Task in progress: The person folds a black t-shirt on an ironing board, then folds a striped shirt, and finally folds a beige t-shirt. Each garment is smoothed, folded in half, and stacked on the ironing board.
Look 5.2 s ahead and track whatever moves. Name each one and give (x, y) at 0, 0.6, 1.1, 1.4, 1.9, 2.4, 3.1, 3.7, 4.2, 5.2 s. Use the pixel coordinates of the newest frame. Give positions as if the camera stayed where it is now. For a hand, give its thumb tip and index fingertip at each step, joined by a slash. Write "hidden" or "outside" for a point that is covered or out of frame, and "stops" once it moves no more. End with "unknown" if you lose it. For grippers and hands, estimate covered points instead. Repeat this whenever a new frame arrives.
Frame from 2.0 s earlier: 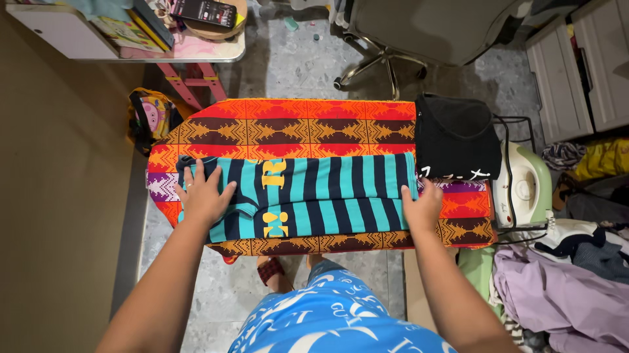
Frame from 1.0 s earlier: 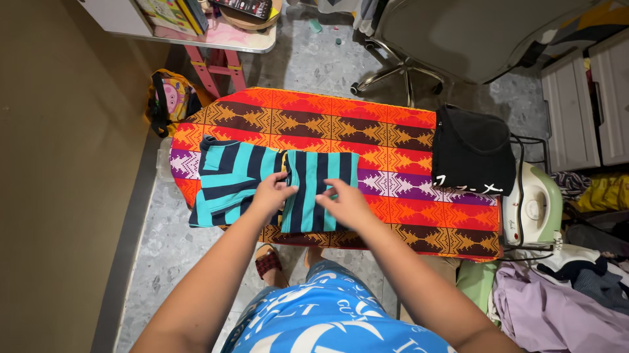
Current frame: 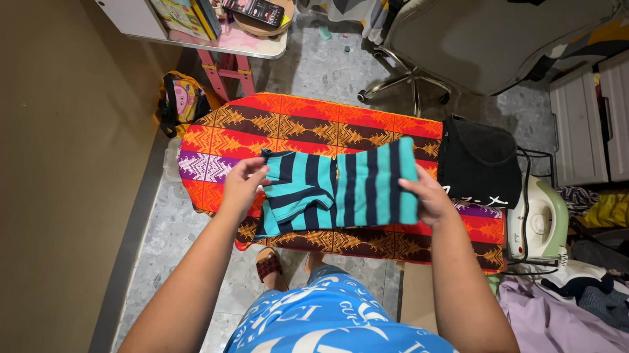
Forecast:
teal and navy striped shirt: (336, 188) (299, 192) (295, 191) (292, 191) (293, 168) (290, 193) (350, 192) (529, 159) (508, 162) (551, 173)
left hand: (265, 166)/(264, 158) (271, 177)/(273, 165) (293, 196)/(284, 167) (283, 199)/(274, 172) (250, 152)/(279, 160) (257, 189)/(261, 183) (313, 197)/(315, 168) (480, 165)/(481, 135) (458, 167)/(452, 147) (490, 233)/(486, 199)
right hand: (401, 181)/(398, 159) (320, 193)/(331, 165) (296, 199)/(311, 170) (303, 197)/(320, 170) (314, 185)/(310, 158) (319, 207)/(341, 190) (368, 213)/(372, 187) (540, 181)/(548, 167) (514, 187)/(527, 173) (520, 252)/(542, 238)

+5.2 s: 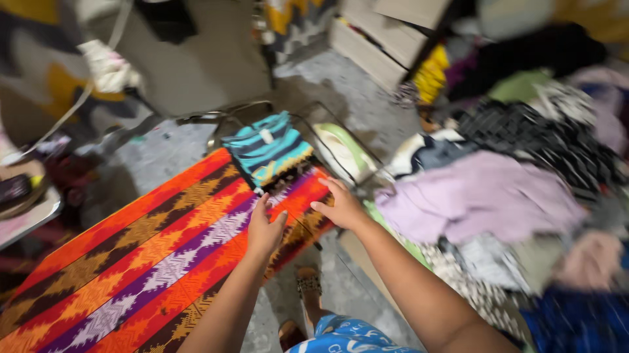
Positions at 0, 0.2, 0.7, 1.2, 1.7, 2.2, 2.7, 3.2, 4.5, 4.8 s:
lilac garment: (482, 199) (482, 199) (482, 199) (469, 192) (561, 191) outside outside outside hidden hidden
beige printed t-shirt: (536, 260) (536, 260) (536, 260) (536, 260) (536, 260) (536, 260) (549, 184) outside (174, 274) (161, 293)
left hand: (285, 213)/(265, 192) (321, 214)/(308, 194) (408, 209)/(402, 199) (457, 206)/(447, 191) (551, 182)/(549, 173) (477, 201)/(471, 172) (515, 167)/(518, 149) (526, 135)/(525, 100) (49, 291)/(32, 291) (100, 317)/(81, 317)
right hand: (314, 205)/(323, 179) (360, 212)/(370, 192) (478, 212)/(489, 204) (501, 196)/(502, 192) (553, 223)/(581, 187) outside (509, 207)/(508, 211) (574, 126)/(556, 117) (262, 151)/(258, 159) (244, 204)/(249, 196)

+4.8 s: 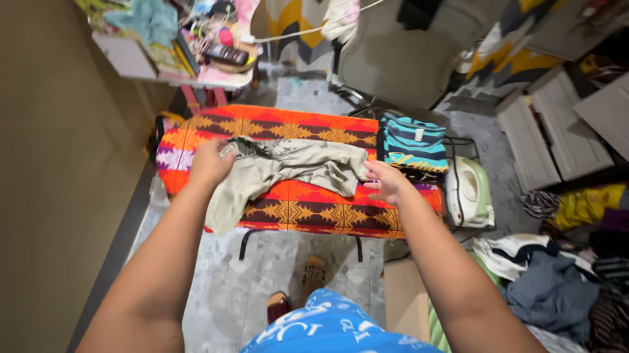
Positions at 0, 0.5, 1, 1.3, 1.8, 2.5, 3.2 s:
beige printed t-shirt: (285, 169) (265, 147) (267, 143) (269, 140) (241, 148) (261, 110) (260, 149)
left hand: (234, 152)/(224, 143) (272, 189)/(268, 178) (273, 167)/(272, 158) (200, 155)/(201, 144) (161, 162)/(164, 152) (171, 72)/(163, 61) (187, 182)/(166, 185)
right hand: (368, 165)/(370, 164) (302, 170)/(299, 164) (285, 153)/(287, 151) (302, 141)/(303, 125) (326, 141)/(329, 134) (386, 91)/(390, 91) (348, 187)/(365, 191)

